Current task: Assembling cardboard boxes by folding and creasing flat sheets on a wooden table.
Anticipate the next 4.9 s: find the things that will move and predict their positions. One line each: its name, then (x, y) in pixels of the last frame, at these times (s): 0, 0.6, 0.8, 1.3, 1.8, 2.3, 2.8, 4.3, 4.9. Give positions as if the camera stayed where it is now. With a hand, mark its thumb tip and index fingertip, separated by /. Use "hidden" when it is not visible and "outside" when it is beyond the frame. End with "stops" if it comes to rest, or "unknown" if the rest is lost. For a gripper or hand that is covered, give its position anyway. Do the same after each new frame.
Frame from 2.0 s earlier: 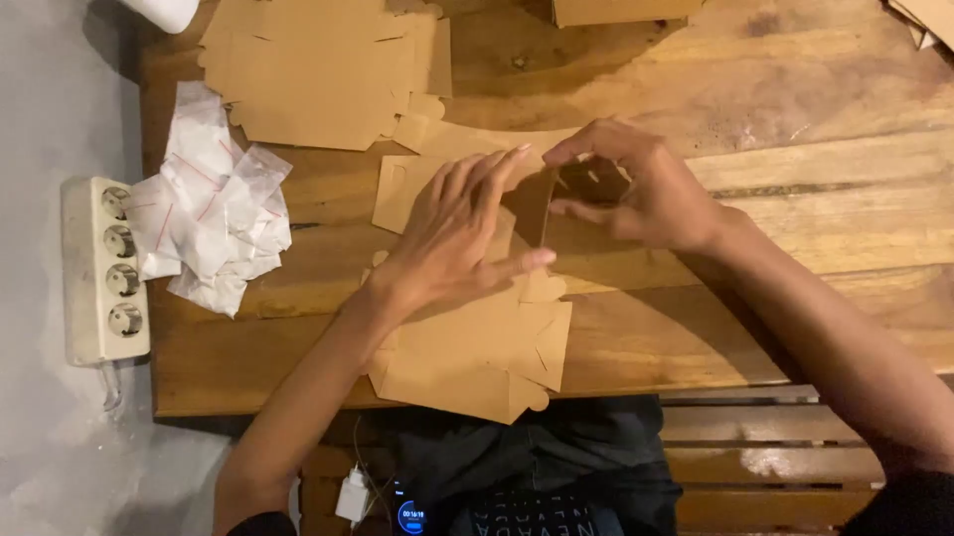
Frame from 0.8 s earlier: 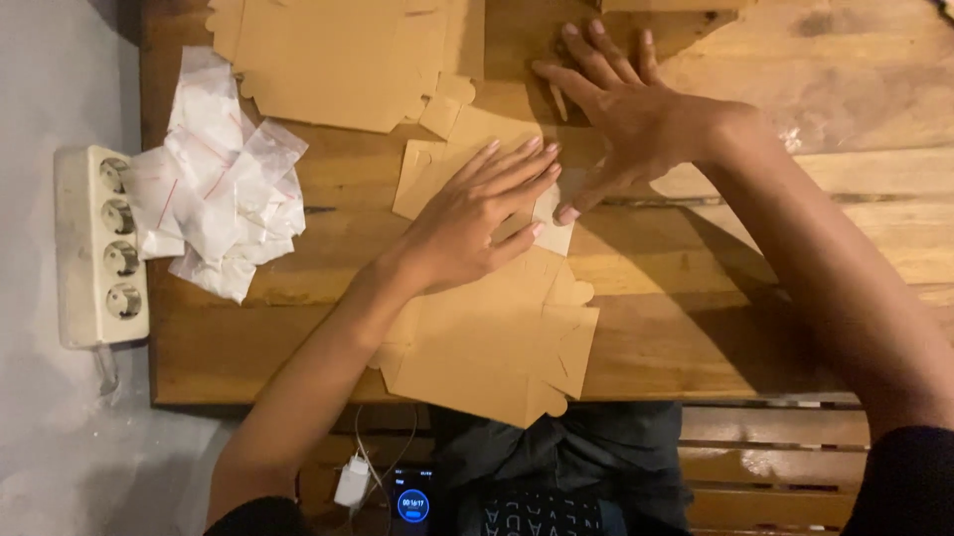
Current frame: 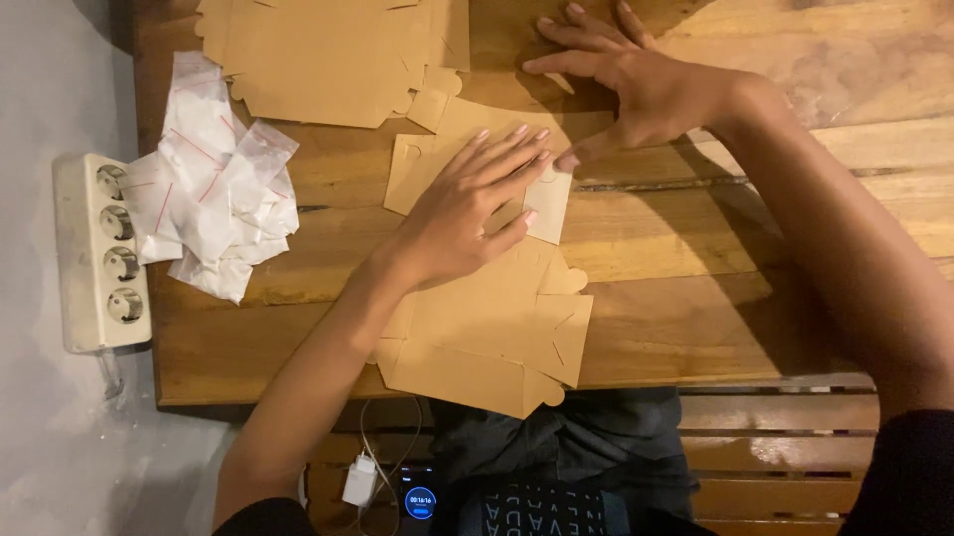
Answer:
right hand: (566, 172)/(520, 67) (551, 247)/(512, 63) (544, 236)/(509, 66) (576, 162)/(527, 73) (553, 240)/(520, 64) (562, 194)/(522, 70) (549, 220)/(521, 61) (553, 218)/(526, 66) (563, 187)/(531, 73)

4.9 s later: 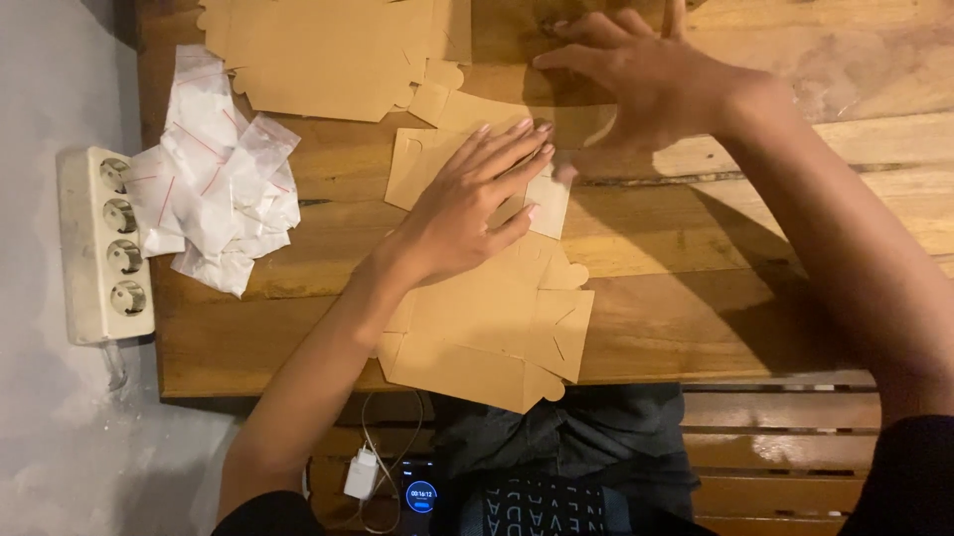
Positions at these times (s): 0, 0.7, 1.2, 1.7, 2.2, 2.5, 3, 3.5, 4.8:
die-cut cardboard box blank: (489, 252) (488, 251) (482, 253) (491, 257) (523, 270) (528, 269) stops
left hand: (535, 207)/(555, 148) (538, 208)/(551, 148) (498, 177)/(504, 124) (420, 143)/(404, 138) (436, 183)/(438, 175) (442, 180)/(435, 150) (454, 245)/(451, 145) (453, 213)/(442, 143) (456, 238)/(451, 140)
right hand: (564, 181)/(532, 65) (544, 232)/(524, 54) (544, 239)/(522, 51) (455, 218)/(431, 106) (478, 190)/(448, 145) (473, 206)/(466, 178) (473, 206)/(466, 177) (459, 231)/(467, 179) (459, 229)/(463, 178)

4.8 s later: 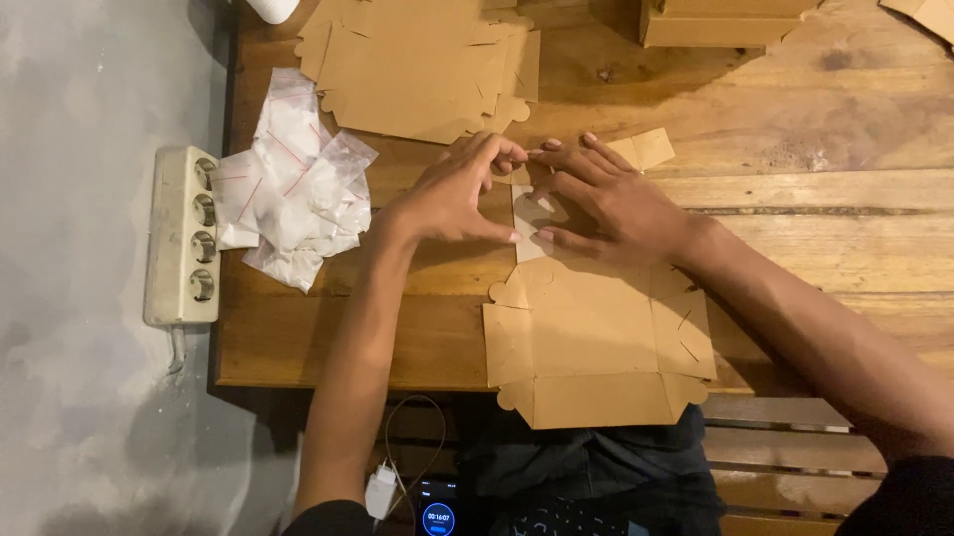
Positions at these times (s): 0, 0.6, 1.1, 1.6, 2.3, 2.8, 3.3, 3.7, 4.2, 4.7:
left hand: (518, 252)/(520, 164) (516, 234)/(517, 165) (518, 258)/(521, 162) (520, 228)/(515, 159) (516, 258)/(519, 164) (517, 267)/(525, 156) (511, 195)/(518, 152) (514, 238)/(518, 160) (516, 268)/(527, 162) (519, 243)/(523, 169)
right hand: (530, 240)/(535, 196) (530, 240)/(545, 199) (535, 238)/(545, 195) (531, 241)/(546, 200) (533, 237)/(543, 196) (531, 240)/(544, 198) (531, 242)/(550, 200) (536, 240)/(546, 199) (538, 238)/(544, 199) (656, 204)/(617, 170)

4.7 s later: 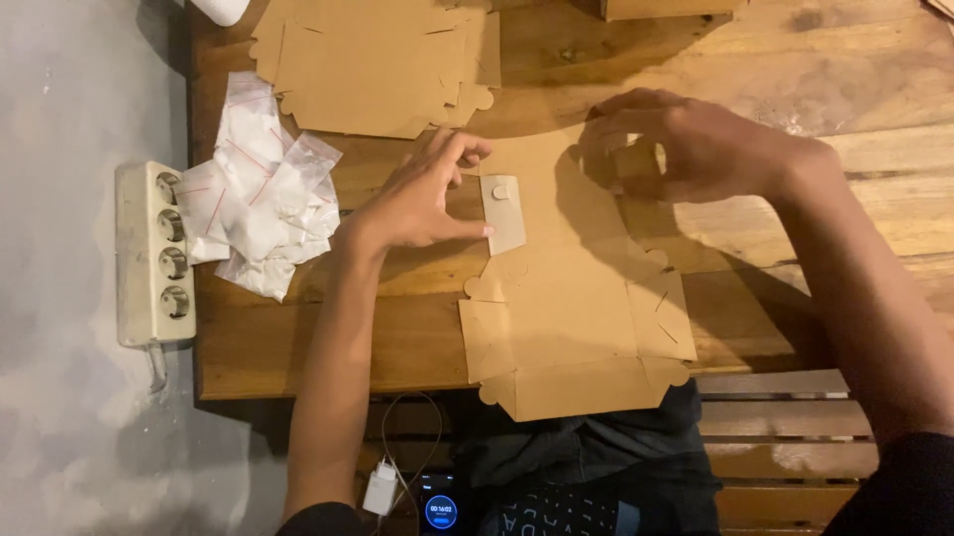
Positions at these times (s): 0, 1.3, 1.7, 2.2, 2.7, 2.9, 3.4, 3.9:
die-cut cardboard box blank: (563, 270) (543, 111) (573, 112) (560, 131) (550, 177) (549, 178) (545, 191) (544, 192)
left hand: (489, 236)/(487, 159) (454, 123)/(407, 127) (505, 184)/(499, 162) (489, 200)/(522, 118) (570, 245)/(572, 147) (575, 243)/(580, 151) (585, 258)/(590, 174) (586, 260)/(579, 153)
right hand: (624, 186)/(582, 154) (646, 152)/(646, 176) (586, 192)/(627, 209) (672, 147)/(677, 130) (614, 162)/(592, 169) (616, 151)/(586, 158) (592, 165)/(599, 89) (583, 158)/(591, 88)

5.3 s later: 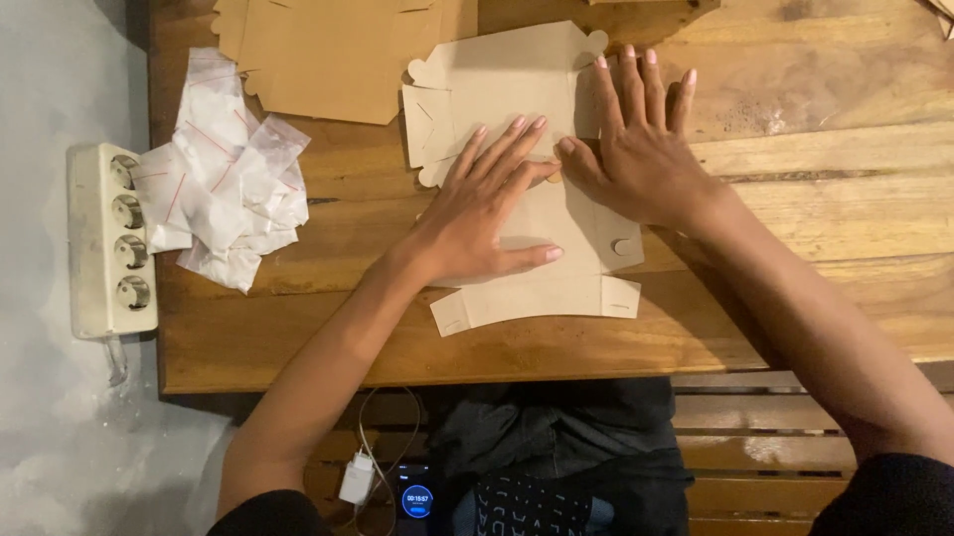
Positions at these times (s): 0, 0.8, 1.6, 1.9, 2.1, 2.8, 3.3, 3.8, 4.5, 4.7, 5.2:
left hand: (560, 254)/(560, 166) (560, 252)/(559, 171) (561, 252)/(565, 171) (558, 250)/(574, 176) (559, 249)/(572, 181) (556, 259)/(567, 179) (562, 256)/(570, 181) (559, 254)/(567, 177) (547, 253)/(551, 169) (475, 198)/(442, 164) (450, 181)/(449, 173)
right hand: (562, 143)/(600, 61) (585, 167)/(607, 82) (580, 167)/(598, 80) (566, 144)/(592, 73) (560, 119)/(580, 59) (578, 164)/(598, 89) (577, 130)/(594, 62) (568, 154)/(597, 75) (564, 144)/(583, 71) (559, 154)/(553, 75) (556, 181)/(514, 125)

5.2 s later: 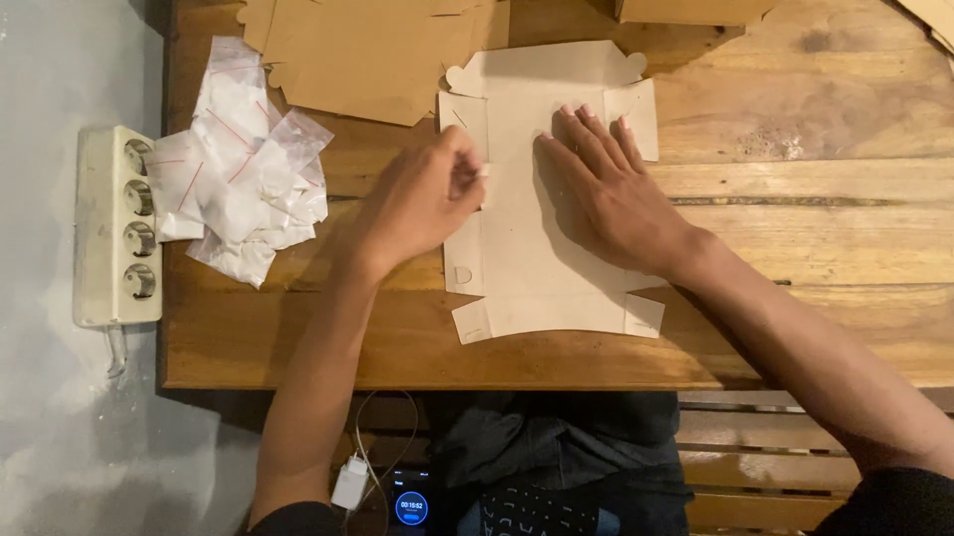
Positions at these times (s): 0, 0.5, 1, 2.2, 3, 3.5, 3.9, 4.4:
left hand: (477, 187)/(476, 179) (499, 172)/(491, 148) (487, 200)/(485, 156) (482, 201)/(488, 159) (491, 164)/(480, 142) (488, 192)/(484, 147) (488, 193)/(484, 150) (490, 155)/(480, 138)
right hand: (580, 193)/(545, 136) (544, 216)/(501, 173) (544, 217)/(507, 176) (542, 225)/(502, 185) stops

